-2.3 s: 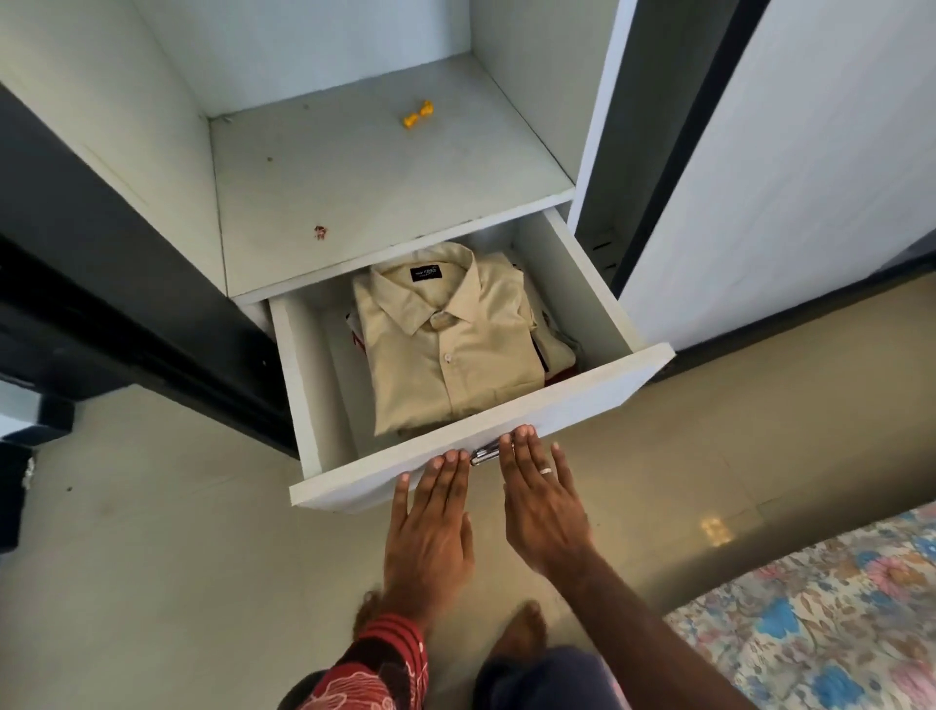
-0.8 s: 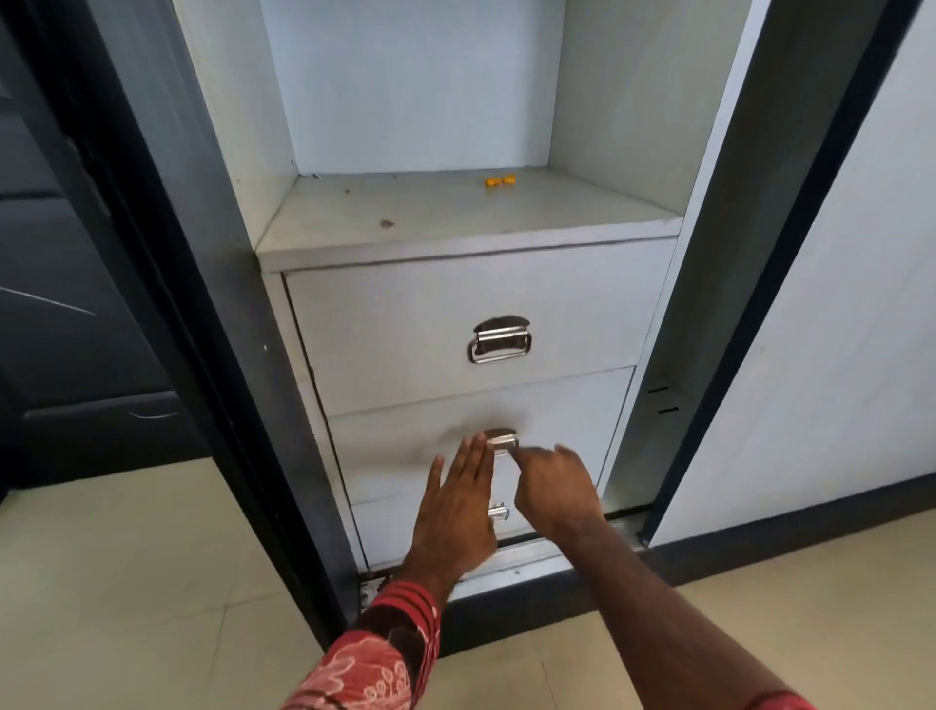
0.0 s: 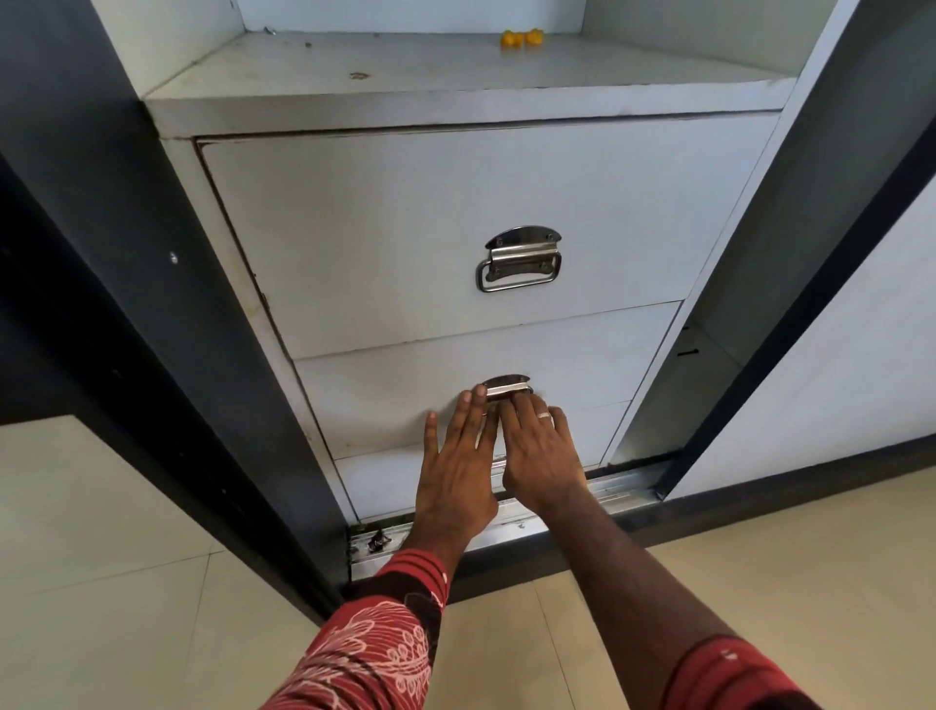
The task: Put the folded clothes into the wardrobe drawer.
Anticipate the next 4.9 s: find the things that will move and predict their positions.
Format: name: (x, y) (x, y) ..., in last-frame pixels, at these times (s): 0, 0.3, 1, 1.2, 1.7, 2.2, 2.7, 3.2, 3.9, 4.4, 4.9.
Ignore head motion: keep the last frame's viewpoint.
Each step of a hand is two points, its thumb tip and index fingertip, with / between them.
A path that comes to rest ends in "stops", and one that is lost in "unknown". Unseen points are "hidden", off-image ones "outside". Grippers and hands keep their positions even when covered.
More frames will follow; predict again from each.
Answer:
white drawer with chipped orange corner: (490, 378) (488, 384) (530, 477) (559, 553) (575, 583) (523, 548) stops
left hand: (487, 480)/(486, 397) (498, 485)/(483, 399) (583, 693)/(544, 578) outside/(583, 689) outside outside outside unknown
right hand: (512, 470)/(505, 410) (498, 481)/(498, 416) (563, 657)/(559, 566) outside/(602, 678) outside outside outside unknown

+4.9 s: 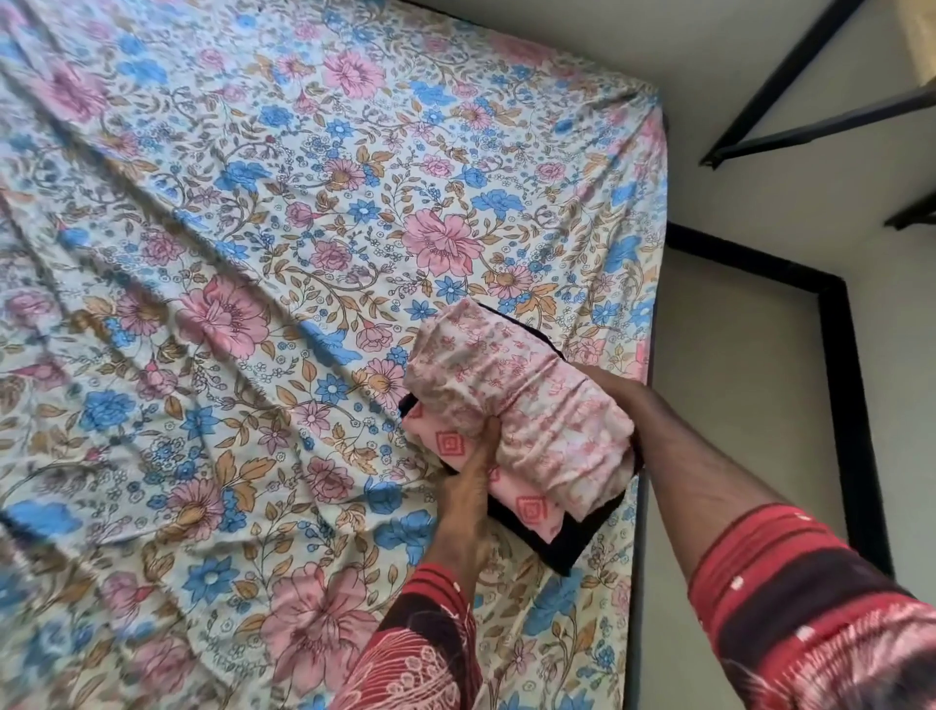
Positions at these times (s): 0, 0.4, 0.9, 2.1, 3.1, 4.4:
stack of folded pink and black clothes: (515, 427) (468, 532) outside hidden hidden hidden
left hand: (497, 418)/(488, 449) (442, 529)/(408, 510) outside unknown
right hand: (559, 351)/(556, 385) (518, 454)/(491, 480) outside unknown

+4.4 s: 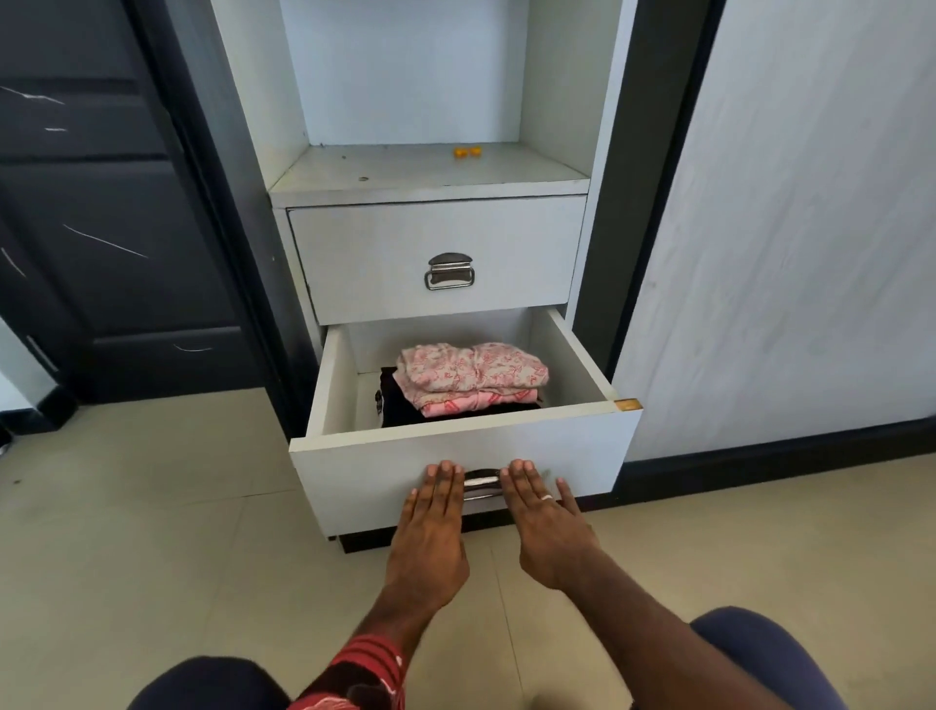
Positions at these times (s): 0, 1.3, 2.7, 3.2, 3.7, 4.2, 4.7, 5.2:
white drawer with chipped orange corner: (465, 432) (443, 347) hidden hidden hidden outside hidden hidden
light wood-grain sliding wardrobe door: (797, 234) (797, 234) (797, 234) outside outside outside outside outside
left hand: (457, 527)/(446, 462) (419, 400)/(416, 349) outside outside outside outside outside outside
right hand: (531, 527)/(513, 467) (472, 401)/(472, 351) outside outside outside outside outside outside

